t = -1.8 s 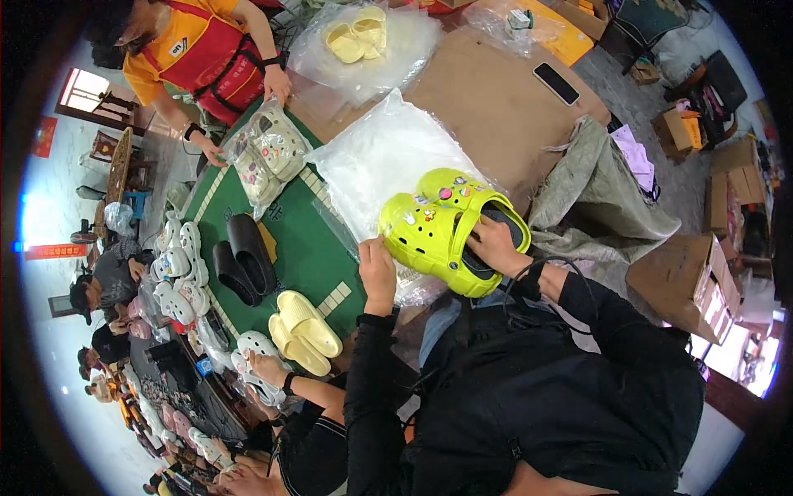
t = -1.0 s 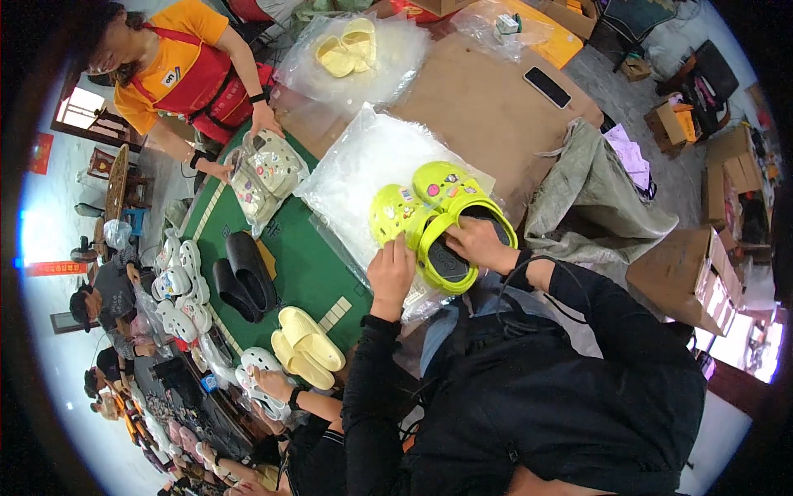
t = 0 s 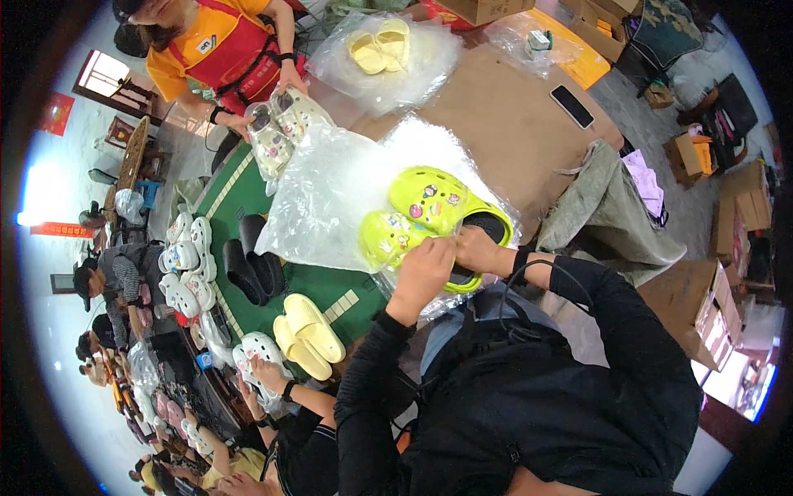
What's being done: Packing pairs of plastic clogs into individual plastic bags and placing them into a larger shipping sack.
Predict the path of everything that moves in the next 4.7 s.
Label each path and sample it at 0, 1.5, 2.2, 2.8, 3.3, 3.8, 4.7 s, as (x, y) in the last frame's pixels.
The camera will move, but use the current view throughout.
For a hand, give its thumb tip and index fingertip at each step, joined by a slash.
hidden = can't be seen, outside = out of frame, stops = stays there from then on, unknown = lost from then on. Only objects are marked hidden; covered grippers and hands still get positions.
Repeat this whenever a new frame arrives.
pair of lime green clogs: (434, 226) (423, 233) (421, 237) (415, 234) (423, 227) (414, 224) (405, 196)
clear plastic bag: (335, 205) (351, 208) (350, 213) (357, 215) (372, 201) (370, 199) (374, 185)
left hand: (445, 254)/(448, 240) (413, 254)/(411, 244) (415, 275)/(402, 275) (407, 269)/(400, 267) (413, 257)/(395, 260) (398, 250)/(386, 254) (360, 239)/(358, 238)
right hand: (454, 256)/(454, 250) (420, 247)/(420, 244) (450, 224)/(447, 204) (460, 208)/(446, 192) (464, 197)/(456, 191) (457, 193)/(451, 189) (447, 171)/(451, 167)

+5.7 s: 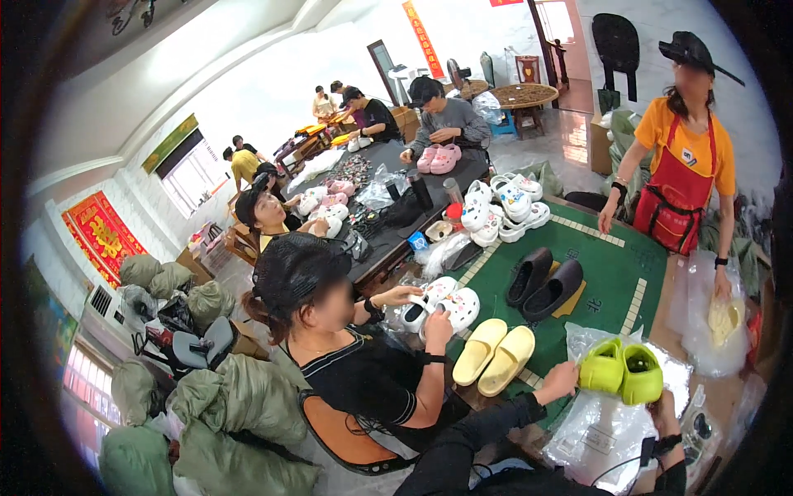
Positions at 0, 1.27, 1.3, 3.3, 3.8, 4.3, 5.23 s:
pair of lime green clogs: (621, 371) (613, 308) (616, 308) (687, 414) hidden outside hidden
clear plastic bag: (613, 360) (628, 298) (630, 298) (675, 435) hidden outside hidden
bagged pair of cream clogs: (700, 434) (700, 434) (700, 434) (700, 434) (700, 434) (700, 434) (688, 445)
left hand: (578, 365)/(573, 376) (586, 297)/(591, 300) (588, 301)/(592, 303) (593, 493)/(598, 492) outside outside outside
right hand: (658, 385)/(651, 390) (704, 301)/(694, 298) (706, 302)/(696, 298) (630, 486)/(642, 474) unknown

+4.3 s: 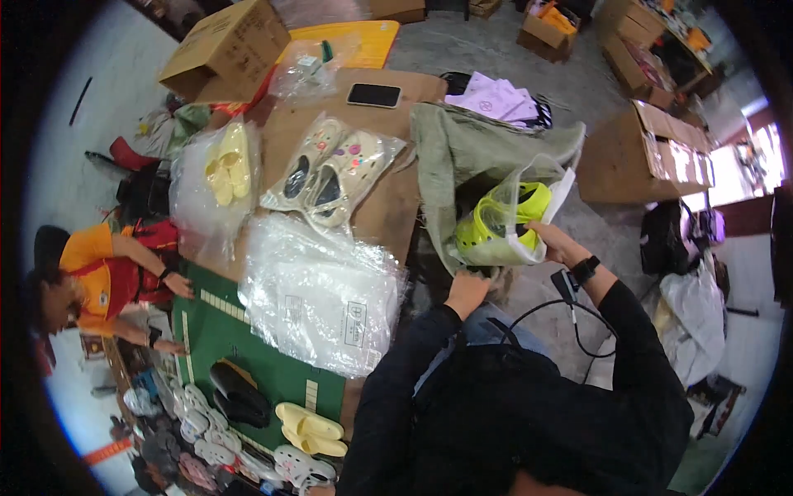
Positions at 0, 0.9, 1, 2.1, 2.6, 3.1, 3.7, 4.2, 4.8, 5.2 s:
bagged pair of cream clogs: (332, 174) (327, 179) (332, 173) (481, 211) hidden hidden hidden hidden hidden hidden
gray-green woven shipping sack: (483, 174) (443, 177) (449, 176) (464, 176) (466, 185) (446, 163) stops
clear plastic bag: hidden hidden hidden hidden hidden hidden (263, 371) (311, 322) (303, 311) (319, 320)
left hand: (480, 287)/(483, 283) (472, 288)/(475, 271) (472, 289)/(474, 272) (470, 279)/(470, 278) (476, 276)/(475, 277) (296, 305)/(303, 294) (256, 381)/(253, 381) (281, 382)/(275, 376) (305, 360)/(296, 354) (320, 357)/(298, 352)
right hand: (526, 227)/(520, 229) (326, 229)/(346, 233) (327, 225)/(346, 228) (513, 189)/(522, 188) (463, 194)/(462, 191) (359, 307)/(334, 299) (299, 432)/(308, 423) (321, 320)/(302, 305) (302, 284)/(293, 282) (223, 323)/(213, 316)

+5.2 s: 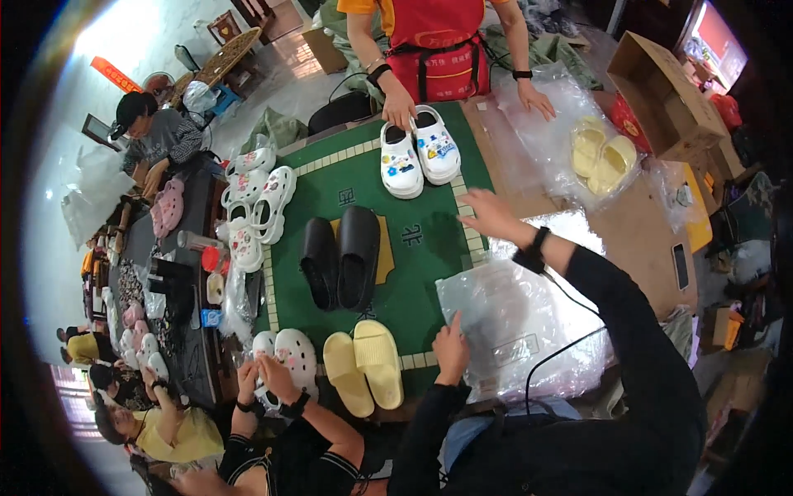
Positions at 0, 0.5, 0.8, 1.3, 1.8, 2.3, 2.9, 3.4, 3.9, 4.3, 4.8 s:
pair of white clogs with blue charms: (419, 151) (416, 154) (416, 161) (487, 237) (482, 277) (508, 280) (589, 328) (545, 318) (566, 311) (600, 332) (555, 369)
clear plastic bag: (514, 325) (506, 342) (506, 342) (506, 342) (506, 342) (506, 342) (470, 288) (447, 285) (458, 282) (478, 285) (477, 285)
left hand: (464, 338)/(458, 314) (463, 344)/(452, 320) (465, 341)/(455, 317) (400, 294)/(384, 277) (399, 322)/(390, 298) (420, 311)/(420, 292) (443, 324)/(444, 307) (472, 358)/(478, 338) (474, 340)/(472, 338) (507, 335)/(506, 333) (490, 344)/(492, 327)
right hand: (465, 219)/(464, 200) (406, 167)/(407, 145) (413, 173)/(417, 160) (495, 216)/(481, 201) (484, 261)/(468, 245) (556, 278)/(534, 264) (610, 318)/(598, 315) (550, 345)/(556, 314) (579, 320)/(578, 307) (611, 345)/(607, 330) (571, 365)/(562, 358)

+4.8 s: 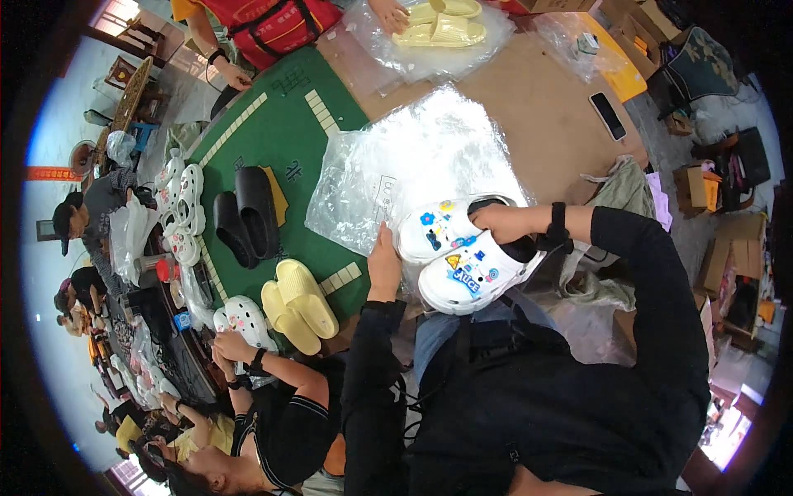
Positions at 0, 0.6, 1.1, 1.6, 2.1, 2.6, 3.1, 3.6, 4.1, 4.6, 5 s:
pair of white clogs with blue charms: (468, 252) (458, 238) (421, 239) (390, 248) (393, 248) (394, 249) (398, 253) (398, 263) (401, 260) (398, 266) (391, 266)
clear plastic bag: (365, 192) (344, 201) (335, 213) (313, 208) (317, 212) (344, 189) (348, 190) (357, 196) (361, 199) (359, 192) (361, 190)
stack of clear plastic bags: (446, 167) (446, 167) (446, 167) (446, 167) (444, 181) (442, 173) (435, 178) (501, 147) (505, 145) (517, 143) (517, 143)
clear plastic bag: hidden hidden hidden hidden hidden hidden hidden (433, 204) (433, 204) (416, 188) (426, 190)
left hand: (396, 244)/(390, 227) (385, 260)/(393, 227) (371, 272)/(368, 237) (376, 277)/(354, 238) (365, 265)/(386, 240) (373, 261)/(379, 246) (380, 264)/(386, 253) (388, 278)/(398, 262) (408, 285)/(420, 267) (391, 283)/(391, 277) (378, 286)/(381, 274)
right hand: (485, 243)/(472, 237) (470, 240)/(467, 230) (428, 255)/(425, 243) (384, 268)/(385, 251) (487, 179)/(516, 153) (472, 182)/(474, 163) (488, 177)/(490, 153) (546, 140)/(556, 109) (485, 173)/(484, 170) (451, 223)/(475, 205) (449, 200)/(447, 187)

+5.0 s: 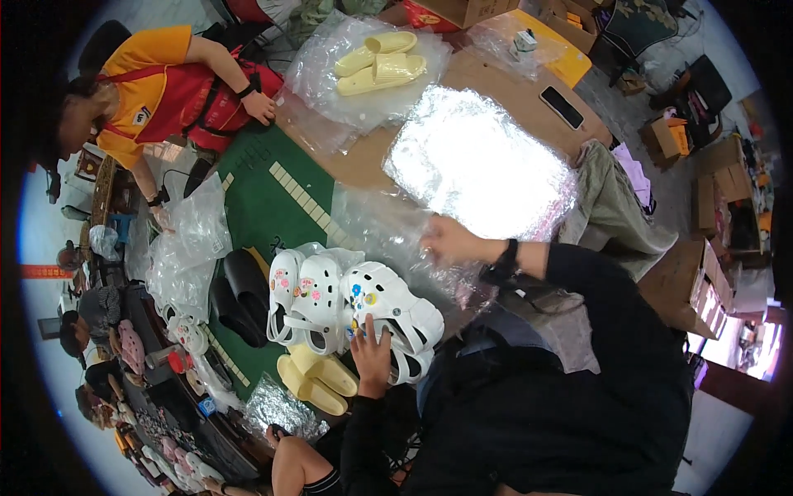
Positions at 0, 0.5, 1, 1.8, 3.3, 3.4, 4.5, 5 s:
pair of white clogs with blue charms: (390, 320) (399, 311) (395, 310) (398, 308) (386, 260) (387, 263) (443, 268) (443, 268)
clear plastic bag: (341, 260) (341, 260) (342, 271) (325, 290) stops
stack of clear plastic bags: (481, 167) (470, 180) (458, 185) (487, 160) stops
clear plastic bag: (403, 242) (454, 182) hidden hidden hidden hidden hidden hidden
pair of white clogs with pink charms: (306, 298) (306, 298) (306, 298) (299, 305) (267, 286) (268, 283) (286, 256) (267, 243)
left hand: (383, 342)/(382, 330) (405, 324)/(402, 321) (408, 323)/(406, 322) (324, 342)/(299, 338) (267, 299)/(263, 300) (268, 296)/(263, 298) (282, 266)/(276, 265) (301, 264)/(285, 253)
right hand: (426, 245)/(422, 232) (516, 166)/(518, 132) (512, 167)/(514, 150) (477, 161)/(474, 147) (407, 260)/(397, 254) (406, 262)/(397, 257) (471, 237)/(474, 236) (465, 270)/(473, 258)

